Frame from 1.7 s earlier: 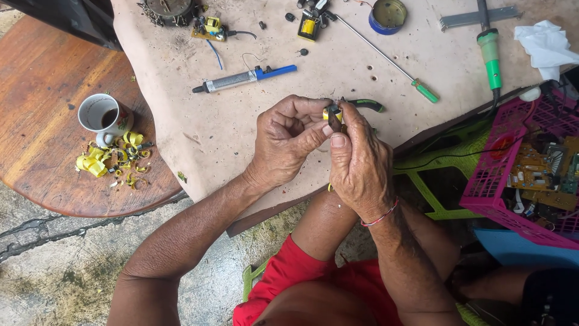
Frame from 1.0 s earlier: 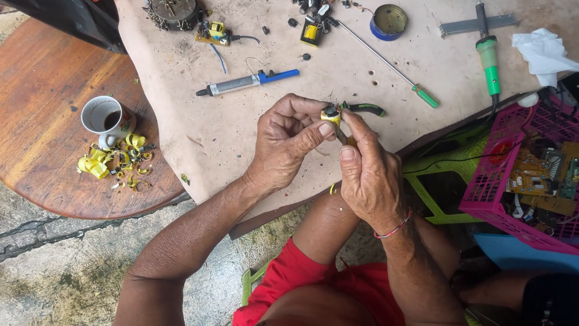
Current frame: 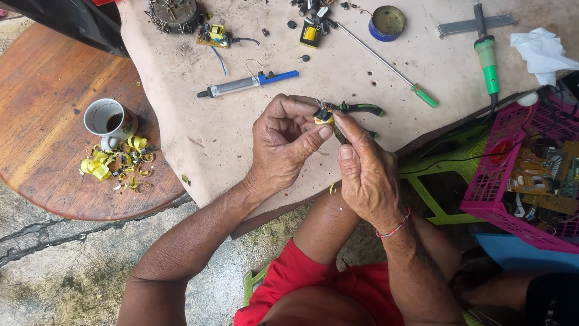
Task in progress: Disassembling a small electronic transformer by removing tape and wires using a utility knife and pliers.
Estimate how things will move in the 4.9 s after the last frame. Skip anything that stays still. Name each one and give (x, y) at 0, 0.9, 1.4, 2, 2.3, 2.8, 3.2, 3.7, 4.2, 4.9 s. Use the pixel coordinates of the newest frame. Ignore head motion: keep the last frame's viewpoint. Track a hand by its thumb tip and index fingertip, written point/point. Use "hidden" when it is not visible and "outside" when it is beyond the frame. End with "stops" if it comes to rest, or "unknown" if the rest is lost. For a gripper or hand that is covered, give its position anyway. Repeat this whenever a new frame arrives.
small yellow-taped transformer: (323, 117) (324, 123) (324, 124) (328, 120) (321, 119) (329, 119) (329, 123) (332, 126) (333, 130) (327, 142)
yellow utility knife: (341, 136) (344, 141) (344, 142) (360, 133) (352, 134) (348, 133) (342, 146) (341, 145) (346, 148) (338, 155)
left hand: (324, 130)/(314, 113) (325, 135)/(313, 117) (329, 136)/(314, 119) (321, 128)/(322, 102) (325, 134)/(319, 110) (324, 125)/(326, 103) (328, 133)/(327, 109) (335, 138)/(334, 117) (335, 140)/(335, 121) (329, 154)/(316, 140)
right hand: (347, 146)/(334, 112) (348, 150)/(337, 119) (348, 150)/(336, 120) (368, 143)/(356, 112) (359, 144)/(346, 115) (353, 144)/(345, 110) (346, 151)/(342, 112) (344, 152)/(338, 111) (350, 156)/(337, 115) (345, 160)/(335, 121)

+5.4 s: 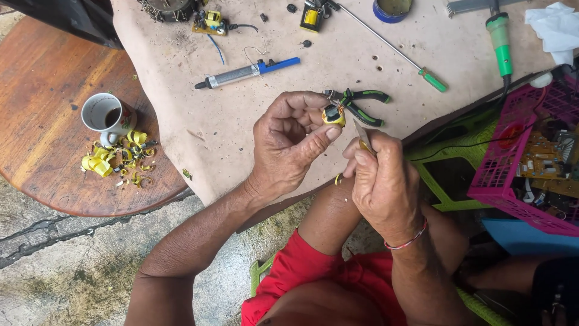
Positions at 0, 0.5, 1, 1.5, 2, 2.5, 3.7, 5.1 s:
small yellow-taped transformer: (333, 115) (310, 90) (318, 101) (339, 138) (339, 133) (342, 135) (341, 133) (344, 136)
yellow utility knife: (364, 143) (364, 149) (362, 136) (362, 157) (355, 159) (353, 154) (349, 148) (349, 147)
left hand: (334, 131)/(323, 104) (314, 102)/(311, 81) (324, 111)/(324, 92) (335, 142)/(337, 128) (335, 138)/(336, 129) (341, 135)/(342, 134) (343, 134)/(342, 136) (343, 133)/(344, 141)
right hand: (363, 150)/(359, 144) (360, 112)/(346, 108) (357, 104)/(344, 93) (366, 166)/(363, 146) (359, 170)/(355, 139) (355, 166)/(351, 136) (356, 174)/(348, 141) (360, 179)/(353, 145)

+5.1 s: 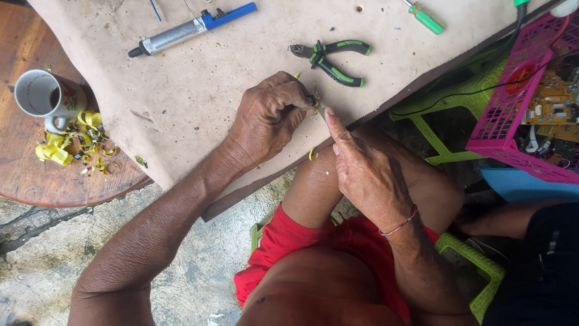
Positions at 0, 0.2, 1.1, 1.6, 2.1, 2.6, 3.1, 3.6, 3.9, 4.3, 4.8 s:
small yellow-taped transformer: (313, 104) (311, 104) (317, 106) (315, 109) (318, 117) (317, 110) (313, 106) (311, 103) (310, 112) (310, 101) (309, 109)
yellow utility knife: (324, 115) (321, 119) (333, 132) (333, 132) (341, 130) (335, 133) (330, 115) (330, 128) (333, 129) (332, 110) (331, 131)
left hand: (311, 102)/(313, 111) (310, 100)/(312, 112) (319, 121)/(317, 94) (320, 123)/(317, 96) (324, 129)/(320, 100) (321, 124)/(319, 96) (317, 119)/(311, 90) (316, 118)/(311, 88) (318, 118)/(312, 92) (313, 116)/(307, 88) (319, 122)/(312, 91)
right hand: (339, 151)/(327, 112) (341, 157)/(325, 119) (337, 148)/(329, 102) (336, 147)/(324, 103) (347, 138)/(339, 94) (340, 146)/(329, 101) (337, 129)/(327, 87) (336, 138)/(323, 92) (336, 139)/(324, 100) (346, 126)/(331, 88) (334, 143)/(322, 96)

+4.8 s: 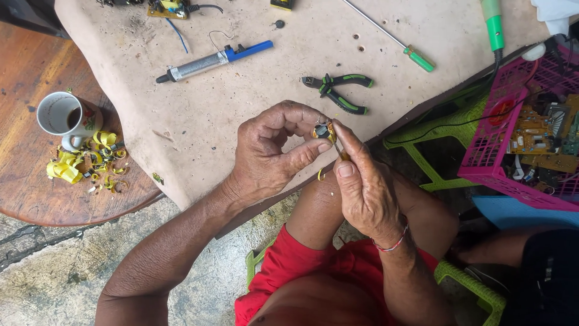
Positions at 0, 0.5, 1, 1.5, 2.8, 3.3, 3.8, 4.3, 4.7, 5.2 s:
small yellow-taped transformer: (323, 132) (319, 130) (325, 132) (321, 130) (319, 134) (317, 134) (317, 131) (311, 137) (311, 140) (313, 133)
yellow utility knife: (342, 152) (330, 147) (349, 150) (335, 146) (336, 153) (342, 145) (337, 145) (405, 133) (332, 166) (333, 149)
left hand: (331, 144)/(325, 117) (324, 140)/(321, 117) (332, 145)/(325, 113) (328, 144)/(319, 114) (328, 149)/(316, 117) (324, 146)/(319, 120) (330, 153)/(318, 116) (323, 151)/(317, 125) (325, 161)/(312, 128) (331, 148)/(322, 126)
right hand: (345, 163)/(333, 121) (331, 158)/(330, 125) (353, 161)/(346, 123) (340, 159)/(333, 126) (340, 164)/(330, 125) (352, 160)/(336, 131) (344, 160)/(334, 126) (398, 145)/(401, 101) (339, 174)/(329, 130) (336, 159)/(326, 126)

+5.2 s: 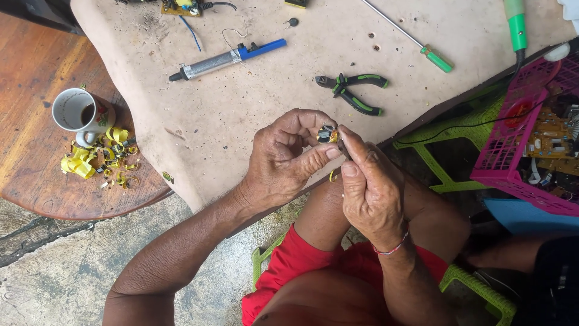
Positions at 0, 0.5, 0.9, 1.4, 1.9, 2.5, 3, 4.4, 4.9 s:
small yellow-taped transformer: (327, 135) (327, 131) (327, 139) (319, 125) (329, 133) (316, 125) (312, 112) (316, 123) (309, 120)
yellow utility knife: (346, 152) (360, 132) (356, 145) (346, 148) (381, 127) (375, 121) (361, 100) (334, 76) (334, 76)
strip of yellow tape: hidden (346, 124) (342, 129) (334, 131) (361, 116) (350, 111) (343, 89) hidden hidden
left hand: (344, 151)/(336, 128) (332, 144)/(344, 121) (343, 156)/(328, 125) (330, 138)/(323, 109) (330, 142)/(341, 114) (326, 135)/(324, 115) (312, 125)/(316, 95) (319, 138)/(311, 105) (306, 131)/(318, 98)
right hand: (350, 162)/(340, 129) (365, 148)/(360, 114) (357, 157)/(351, 122) (361, 158)/(351, 127) (383, 144)/(377, 110) (380, 138)/(374, 107) (362, 115)/(362, 73) (335, 129)/(334, 128) (368, 114)/(366, 112)

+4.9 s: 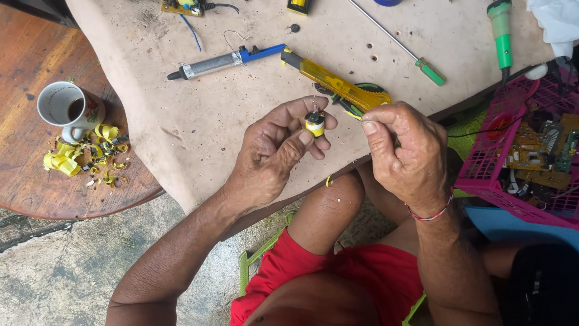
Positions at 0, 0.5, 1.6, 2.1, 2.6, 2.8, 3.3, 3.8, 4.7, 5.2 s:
small yellow-taped transformer: (315, 123) (294, 140) (295, 145) (295, 127) (280, 112) (283, 106) (294, 108) (285, 103) (287, 105) (292, 110)
yellow utility knife: (337, 81) (337, 81) (337, 81) (337, 81) (337, 81) (337, 81) (328, 69) (335, 111) (313, 129) (317, 135)
left hand: (313, 134)/(323, 102) (325, 141)/(325, 129) (318, 138)/(318, 142) (290, 150)/(292, 125) (289, 117)/(282, 97) (292, 122)/(282, 95) (294, 120)/(292, 95) (284, 112)/(283, 93) (286, 114)/(283, 95) (292, 128)/(285, 105)
right hand: (372, 120)/(370, 118) (345, 129)/(343, 130) (353, 132)/(347, 133) unknown

